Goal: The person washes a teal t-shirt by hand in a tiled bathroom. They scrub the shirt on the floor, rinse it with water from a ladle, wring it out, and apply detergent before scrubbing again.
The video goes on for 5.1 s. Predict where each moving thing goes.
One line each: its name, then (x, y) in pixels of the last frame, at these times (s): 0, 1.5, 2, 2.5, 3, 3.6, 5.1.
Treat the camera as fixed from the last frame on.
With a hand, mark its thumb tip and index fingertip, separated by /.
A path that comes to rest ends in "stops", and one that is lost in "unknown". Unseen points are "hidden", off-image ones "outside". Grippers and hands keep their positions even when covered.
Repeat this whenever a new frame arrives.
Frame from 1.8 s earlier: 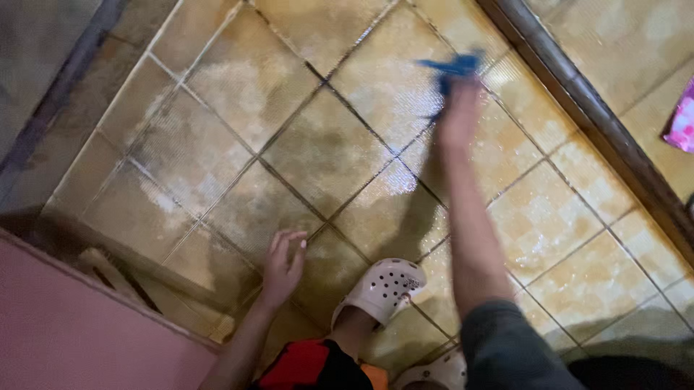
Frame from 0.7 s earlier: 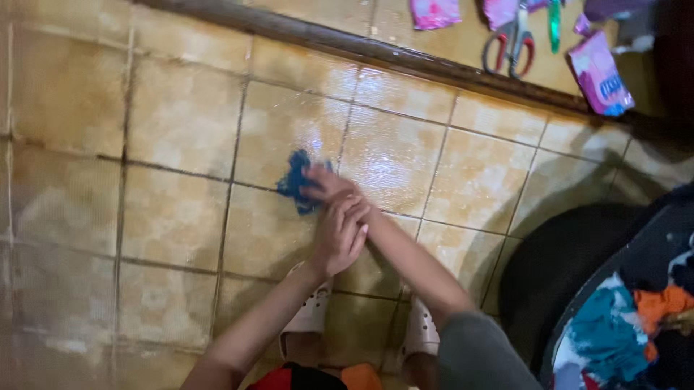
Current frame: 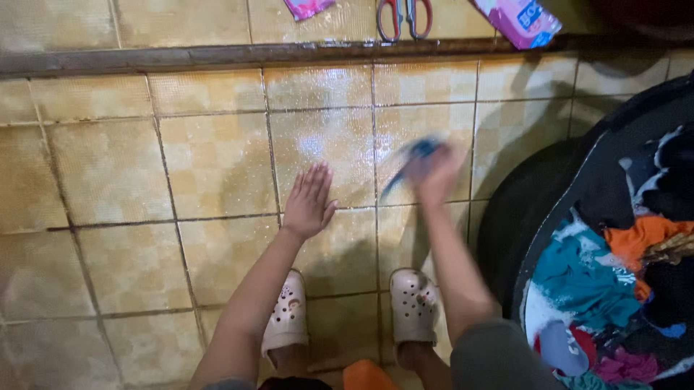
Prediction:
dark blue mesh scrubbing cloth: (421, 157) (354, 194) (367, 199) (392, 166) (376, 180) (359, 196) hidden
dark ladle with yellow handle: hidden outside outside outside (571, 43) (461, 93) outside
left hand: (336, 201)/(328, 169) (364, 203)/(364, 194) (379, 197)/(372, 183) (389, 184)/(400, 147) (382, 181)/(378, 137) (377, 170)/(366, 146) unknown
right hand: (422, 156)/(427, 153) outside outside outside (566, 161)/(597, 152) (496, 195)/(524, 183) outside

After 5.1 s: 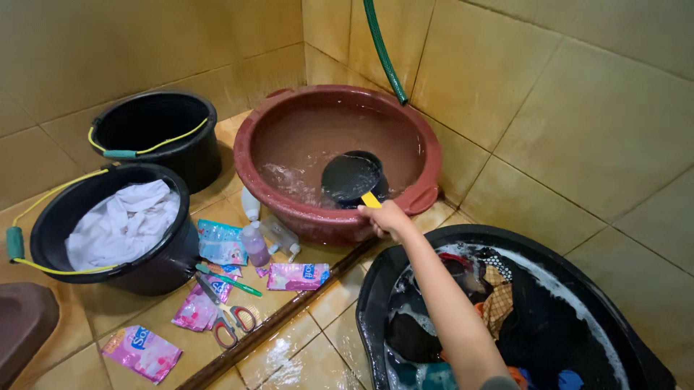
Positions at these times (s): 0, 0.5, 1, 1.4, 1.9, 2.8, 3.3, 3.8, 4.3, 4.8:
dark blue mesh scrubbing cloth: hidden outside outside outside outside outside outside (321, 365) (340, 320) (341, 331)
dark ladle with yellow handle: (355, 180) (340, 184) (321, 224) (280, 316) outside outside (331, 264) (348, 197) (393, 146) (373, 168)
right hand: (361, 207)/(375, 216) (339, 253)/(350, 242) (355, 306)/(364, 290) (342, 364)/(347, 334) outside outside (385, 323)/(392, 301) (383, 255)/(397, 232) (393, 177)/(397, 181) (369, 213)/(381, 218)

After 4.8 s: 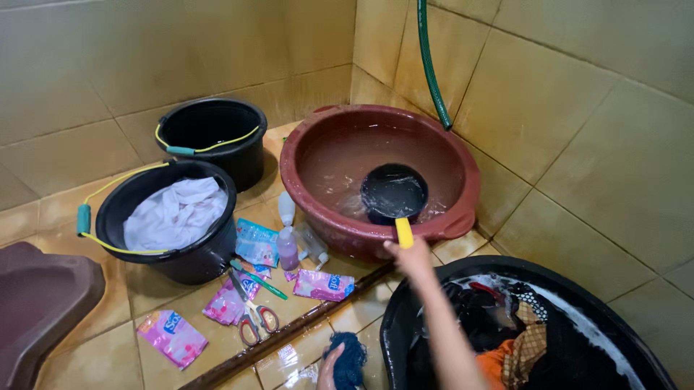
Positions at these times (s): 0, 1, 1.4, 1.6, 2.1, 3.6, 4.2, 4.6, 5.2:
dark blue mesh scrubbing cloth: (347, 361) (354, 308) (361, 308) (355, 308) (357, 320) outside (144, 331) stops
dark ladle with yellow handle: (395, 196) (379, 205) (380, 205) (378, 207) (375, 206) hidden (469, 288) stops
teal t-shirt: outside outside outside outside outside outside outside outside (445, 383)
left hand: (335, 342)/(346, 333) (350, 286)/(352, 282) (351, 283)/(359, 284) (354, 294)/(352, 288) (344, 286)/(353, 293) outside (274, 388)/(277, 383) outside (454, 357)/(455, 331)
right hand: (387, 243)/(398, 250) (357, 276)/(365, 267) (365, 276)/(367, 273) (364, 277)/(368, 273) (357, 273)/(366, 272) outside outside outside outside

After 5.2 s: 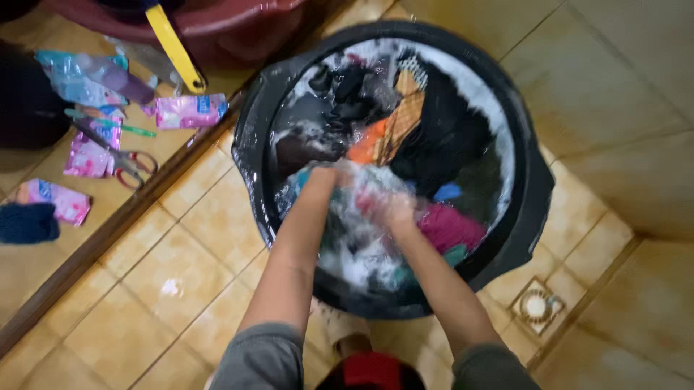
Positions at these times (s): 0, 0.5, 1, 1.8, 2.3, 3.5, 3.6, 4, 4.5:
teal t-shirt: (342, 200) (335, 219) (324, 250) (332, 224) (408, 244) (355, 221) (356, 221) (377, 237) (146, 376)
left hand: (354, 176)/(355, 152) (362, 251)/(341, 206) (325, 293)/(330, 254) (322, 234)/(319, 215) (352, 260)/(339, 244) (338, 226)/(336, 208) (340, 238)/(338, 214) (309, 245)/(297, 228) outside
right hand: (373, 224)/(377, 205) (394, 244)/(383, 216) (349, 294)/(351, 250) (344, 225)/(345, 216) (481, 229)/(474, 220) (362, 240)/(368, 219) (367, 241)/(374, 219) (434, 227)/(435, 212) (257, 293)/(237, 275)

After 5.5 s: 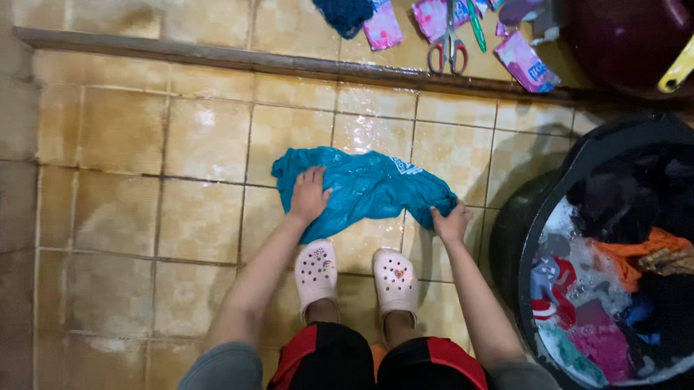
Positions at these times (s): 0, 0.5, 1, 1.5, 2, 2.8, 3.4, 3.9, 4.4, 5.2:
teal t-shirt: (363, 188) (365, 177) (373, 192) (390, 169) (392, 122) (380, 131) (403, 146) (400, 143) (401, 137) (383, 158)
left hand: (330, 191)/(324, 167) (346, 181)/(341, 169) (345, 190)/(347, 166) (338, 151)/(329, 139) (321, 96)/(320, 96) (364, 218)/(364, 211) (388, 227)/(381, 211) (400, 231)/(395, 218) (392, 190)/(384, 179) (350, 202)/(347, 189)
right hand: (435, 206)/(462, 196) (445, 210)/(451, 210) (467, 201)/(458, 197) (492, 177)/(506, 178) (436, 231)/(443, 217) (389, 174)/(398, 168) (489, 164)/(473, 153) (386, 179)/(400, 165) (456, 154)/(440, 148) (397, 194)/(401, 180)

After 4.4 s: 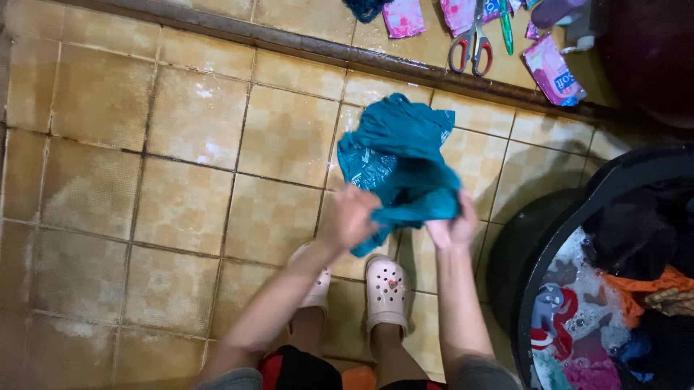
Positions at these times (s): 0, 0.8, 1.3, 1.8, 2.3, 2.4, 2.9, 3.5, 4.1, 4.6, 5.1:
teal t-shirt: (398, 163) (376, 172) (371, 175) (367, 183) (378, 198) (379, 194) (378, 190) (371, 198) (375, 196) (382, 193) (379, 174)
left hand: (380, 222)/(374, 208) (335, 217)/(333, 202) (376, 221)/(383, 220) (322, 193)/(338, 183) (294, 187)/(306, 157) (312, 193)/(325, 162) (372, 222)/(388, 202) (322, 194)/(335, 172) (378, 206)/(388, 199) (348, 218)/(355, 202) (366, 167)/(371, 171)
right hand: (455, 191)/(438, 179) (386, 212)/(392, 197) (409, 204)/(413, 195) (380, 180)/(394, 169) (495, 212)/(495, 207) (473, 206)/(489, 197) (352, 194)/(351, 186) (376, 211)/(375, 207) (402, 220)/(423, 180) (432, 186)/(427, 175) (379, 211)/(382, 200)

